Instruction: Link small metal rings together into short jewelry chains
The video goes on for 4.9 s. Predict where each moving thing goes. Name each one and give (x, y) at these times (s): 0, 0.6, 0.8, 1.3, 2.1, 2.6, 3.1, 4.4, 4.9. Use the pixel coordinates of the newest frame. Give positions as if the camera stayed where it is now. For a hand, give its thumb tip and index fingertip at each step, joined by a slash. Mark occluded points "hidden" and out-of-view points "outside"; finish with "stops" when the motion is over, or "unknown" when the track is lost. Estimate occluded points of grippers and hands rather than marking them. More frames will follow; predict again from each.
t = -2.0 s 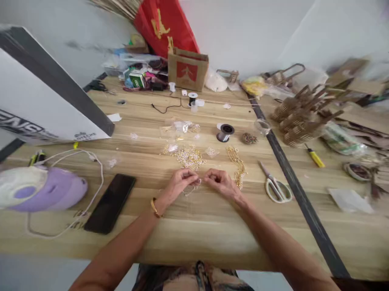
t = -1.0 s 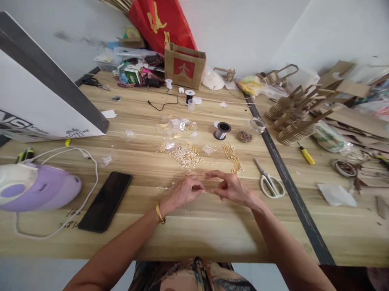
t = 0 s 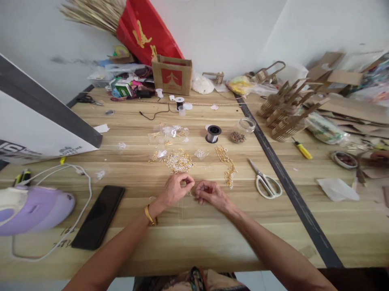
short thin beaded chain: (192, 193) (186, 194) (186, 194) (186, 195) (186, 195) (192, 194) (193, 196) (190, 196) (160, 196)
left hand: (192, 183)/(193, 186) (202, 168)/(204, 170) (203, 169)/(205, 169) (206, 167)/(205, 170) (188, 191)/(187, 189) (190, 195)/(191, 192) (192, 195)/(192, 194) (187, 193)/(190, 188) (197, 203)/(197, 197)
right hand: (194, 192)/(196, 194) (195, 200)/(198, 202) (196, 200)/(199, 202) (196, 201)/(198, 202) (195, 201)/(198, 202) (196, 197)/(197, 197) (197, 197)/(197, 198) stops

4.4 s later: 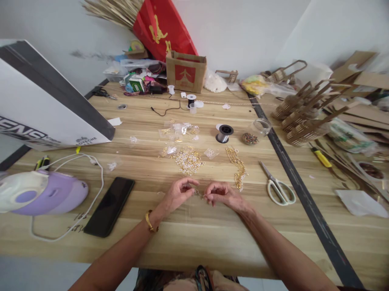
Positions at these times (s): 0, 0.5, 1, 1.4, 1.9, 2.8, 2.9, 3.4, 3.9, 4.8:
short thin beaded chain: (199, 194) (169, 192) stops
left hand: (196, 191)/(199, 187) (206, 202)/(207, 196) (202, 200)/(203, 201) (202, 198)/(202, 201) (205, 195)/(202, 197) (204, 197)/(202, 198) (203, 197)/(203, 199) (204, 197)/(203, 199) (203, 198)/(202, 202) (201, 193)/(200, 197)

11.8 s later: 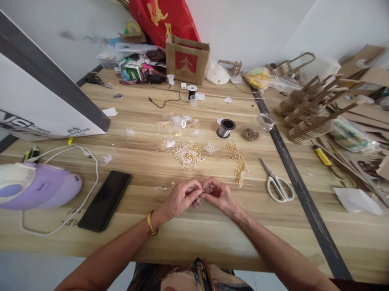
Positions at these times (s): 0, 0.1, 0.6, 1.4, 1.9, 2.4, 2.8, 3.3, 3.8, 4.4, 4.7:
short thin beaded chain: (167, 187) (168, 187) (171, 187) (185, 187) (185, 187) (175, 186) (200, 180) (196, 181) (197, 180) (195, 178) (191, 178)
small silver hook clasp: hidden hidden (203, 191) (210, 201) (215, 206) (213, 209) stops
left hand: (204, 191)/(201, 195) (204, 192)/(201, 196) (205, 199)/(203, 198) (208, 209)/(212, 212) (212, 215)/(219, 215) (200, 192)/(203, 190) (195, 185)/(198, 180) (194, 179)/(193, 183) (195, 177)/(194, 180) (192, 176)/(191, 180) (190, 176)/(190, 179)
right hand: (201, 196)/(204, 191) (201, 196)/(203, 192) (209, 188)/(208, 188) (212, 185)/(212, 185) (215, 184)/(214, 186) (212, 186)/(208, 186) (212, 186)/(211, 190) (218, 206)/(207, 196) (221, 200)/(213, 199) (212, 199)/(200, 195) (210, 192)/(202, 190)

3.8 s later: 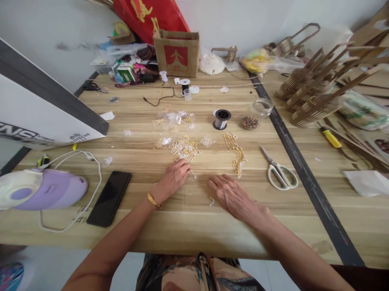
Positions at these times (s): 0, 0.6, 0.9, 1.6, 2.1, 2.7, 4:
short thin beaded chain: (193, 174) (191, 172) (188, 172) (180, 177) (175, 179) stops
left hand: (190, 170)/(190, 174) (187, 170)/(187, 174) (185, 170)/(186, 173) (195, 180)/(197, 181) (207, 204)/(207, 206) (206, 210)/(206, 212) (174, 208)/(176, 212)
right hand: (217, 191)/(209, 191) (208, 191)/(196, 188) (205, 184)/(197, 183) (208, 172)/(206, 174) (208, 172)/(208, 174) (209, 172)/(209, 172) (198, 197)/(188, 195)

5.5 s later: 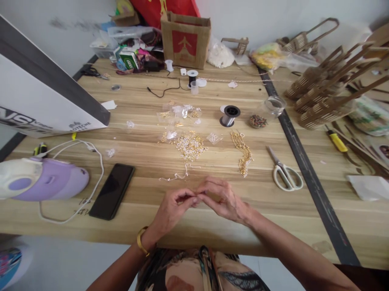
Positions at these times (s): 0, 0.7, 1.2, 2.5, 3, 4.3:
left hand: (198, 199)/(198, 203) (185, 205)/(188, 209) (189, 207)/(192, 209) (202, 184)/(202, 188) stops
right hand: (201, 196)/(197, 195) (208, 169)/(208, 170) (214, 176)/(214, 178) (231, 165)/(230, 169) (229, 170)/(221, 159) (208, 183)/(207, 184)

